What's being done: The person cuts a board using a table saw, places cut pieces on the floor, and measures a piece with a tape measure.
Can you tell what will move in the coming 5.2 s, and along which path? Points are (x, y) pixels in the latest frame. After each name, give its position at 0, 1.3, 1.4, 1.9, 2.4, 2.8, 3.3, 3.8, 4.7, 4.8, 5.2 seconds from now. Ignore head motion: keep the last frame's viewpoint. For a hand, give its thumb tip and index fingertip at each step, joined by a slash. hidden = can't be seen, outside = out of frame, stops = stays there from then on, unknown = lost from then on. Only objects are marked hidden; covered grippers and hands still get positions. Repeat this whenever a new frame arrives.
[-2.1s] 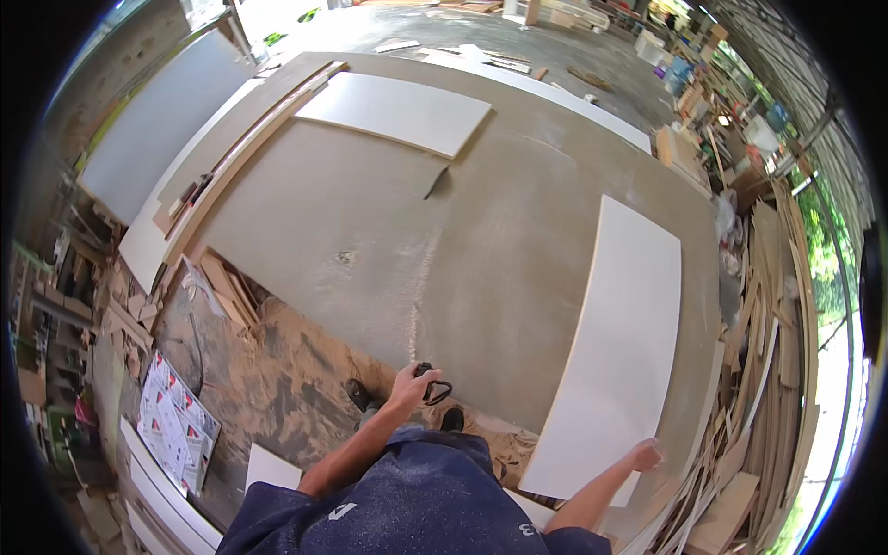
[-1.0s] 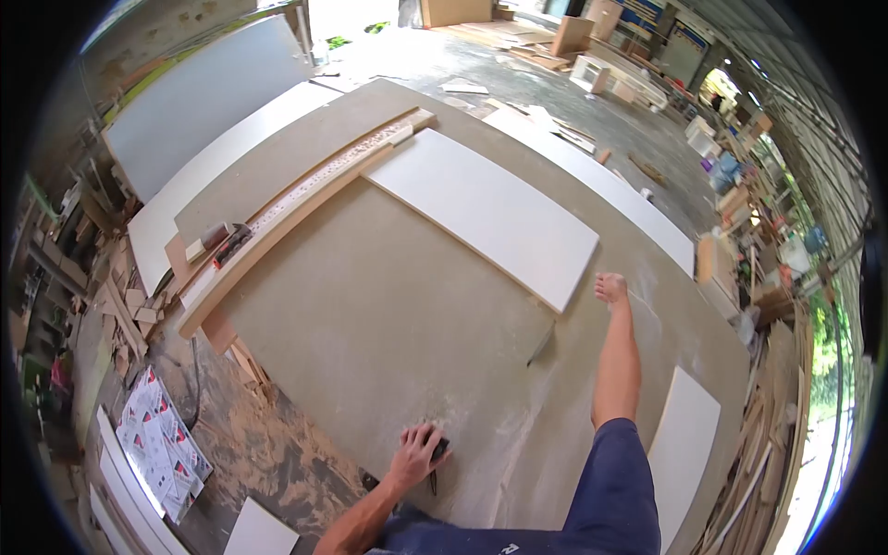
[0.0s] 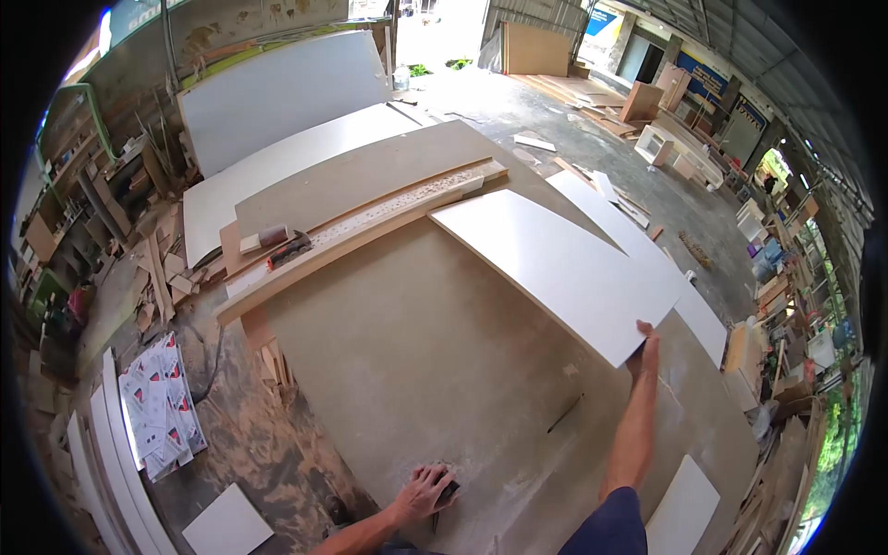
short white board: (569, 273) (229, 517) (215, 513) (196, 513) (199, 541) (212, 536) (229, 523) stops
left hand: (456, 496)/(453, 476) outside outside outside outside outside outside outside (247, 549)/(248, 545) (251, 541)/(252, 536) (246, 443)/(248, 435)
right hand: (638, 324)/(629, 320) outside outside/(173, 552) (164, 538)/(160, 528) outside/(165, 552) outside/(181, 553) (187, 554)/(194, 545) outside/(188, 554) outside outside outside

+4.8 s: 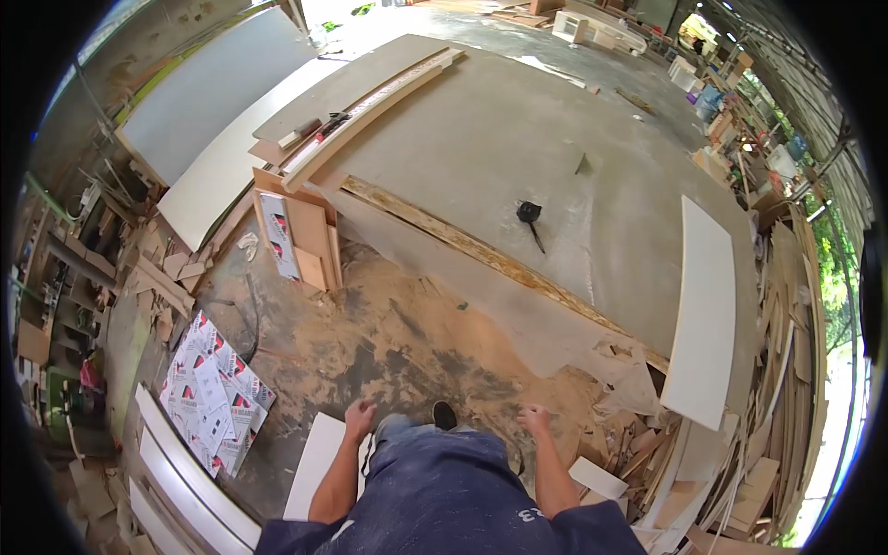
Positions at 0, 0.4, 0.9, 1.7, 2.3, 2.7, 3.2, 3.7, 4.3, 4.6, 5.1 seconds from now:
black tape measure: (529, 211) (529, 211) (529, 211) (529, 211) (529, 211) (529, 211) (529, 211) (529, 211) (529, 211) (533, 220) (464, 202)
long wooden straightedge: (369, 117) (369, 117) (373, 106) (373, 157) (305, 212) (250, 244) (440, 248) (416, 159) (301, 71) (290, 60) (311, 79)
left hand: (374, 407)/(372, 404) (344, 279)/(341, 277) (308, 180)/(299, 170) (328, 259)/(314, 250) (355, 380)/(336, 382) (349, 450)/(338, 458) (393, 450)/(382, 433) (368, 341)/(358, 333) (270, 172)/(261, 172) (262, 141)/(255, 140) (259, 150)/(258, 147)
right hand: (522, 408)/(518, 408) (509, 385)/(507, 382) (429, 239)/(432, 236) (378, 165)/(369, 174) (308, 249)/(308, 249) (284, 347)/(287, 331) (435, 344)/(424, 333) (513, 359)/(505, 358) (506, 230)/(527, 207) (518, 218)/(536, 207) (455, 198)/(471, 193)

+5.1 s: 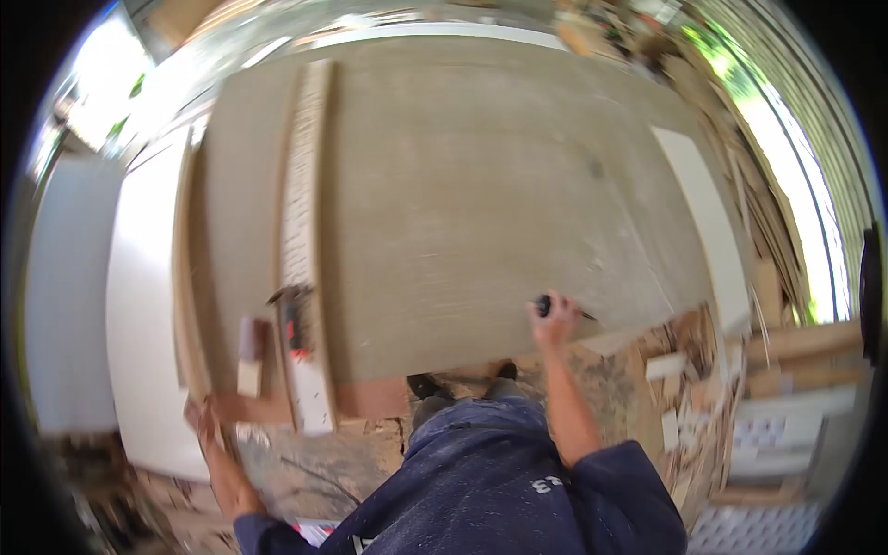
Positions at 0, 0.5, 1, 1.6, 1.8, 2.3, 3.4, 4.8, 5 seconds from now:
black tape measure: (545, 305) (537, 306) (532, 308) (590, 342) (623, 337) (679, 303) (717, 368) outside outside
longer white board: (708, 222) (708, 222) (708, 222) (708, 222) (708, 222) (702, 248) (727, 415) outside outside
long wooden straightedge: (185, 271) (197, 229) (213, 218) (185, 176) stops
left hand: (208, 395)/(199, 390) (206, 365)/(194, 372) (212, 341)/(188, 350) (590, 324)/(592, 317) (627, 319)/(626, 314) (686, 291)/(685, 289) (729, 366)/(725, 370) outside outside
right hand: (534, 306)/(550, 293) (523, 308)/(541, 292) (514, 312)/(538, 295) (638, 362)/(638, 330) (686, 336)/(683, 334) (718, 321)/(712, 330) (723, 485)/(708, 484) outside outside

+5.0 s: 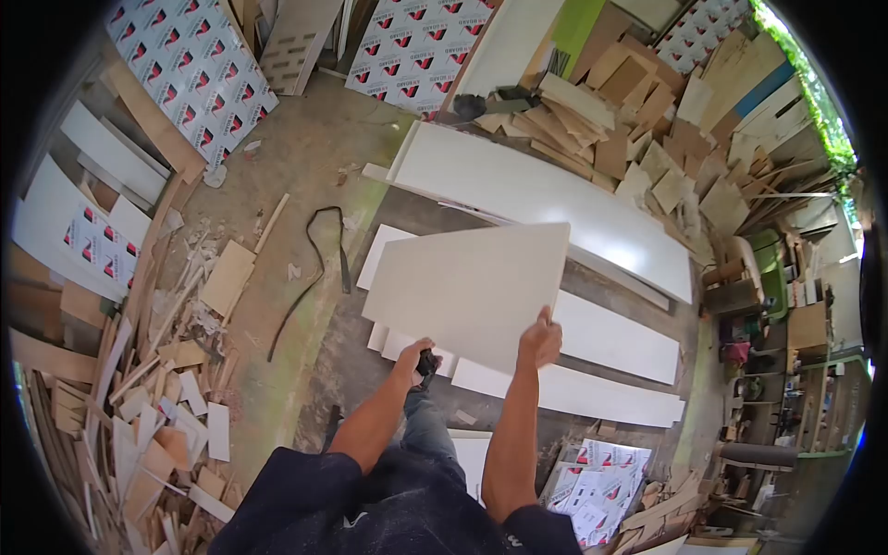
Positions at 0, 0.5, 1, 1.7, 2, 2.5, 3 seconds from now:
black tape measure: (426, 362) (330, 404) (348, 386) (357, 368) (397, 448) outside outside
longer white board: (472, 291) (464, 257) (460, 286) (460, 286) (460, 286) (460, 286) hidden
left hand: (425, 340)/(427, 340) (327, 382)/(327, 379) (360, 372)/(360, 366) (368, 374)/(363, 376) (412, 457)/(409, 456) outside outside
right hand: (546, 307)/(541, 328) (541, 242)/(536, 262) (541, 311)/(535, 314) (349, 528)/(344, 526) (324, 518)/(320, 513) outside outside

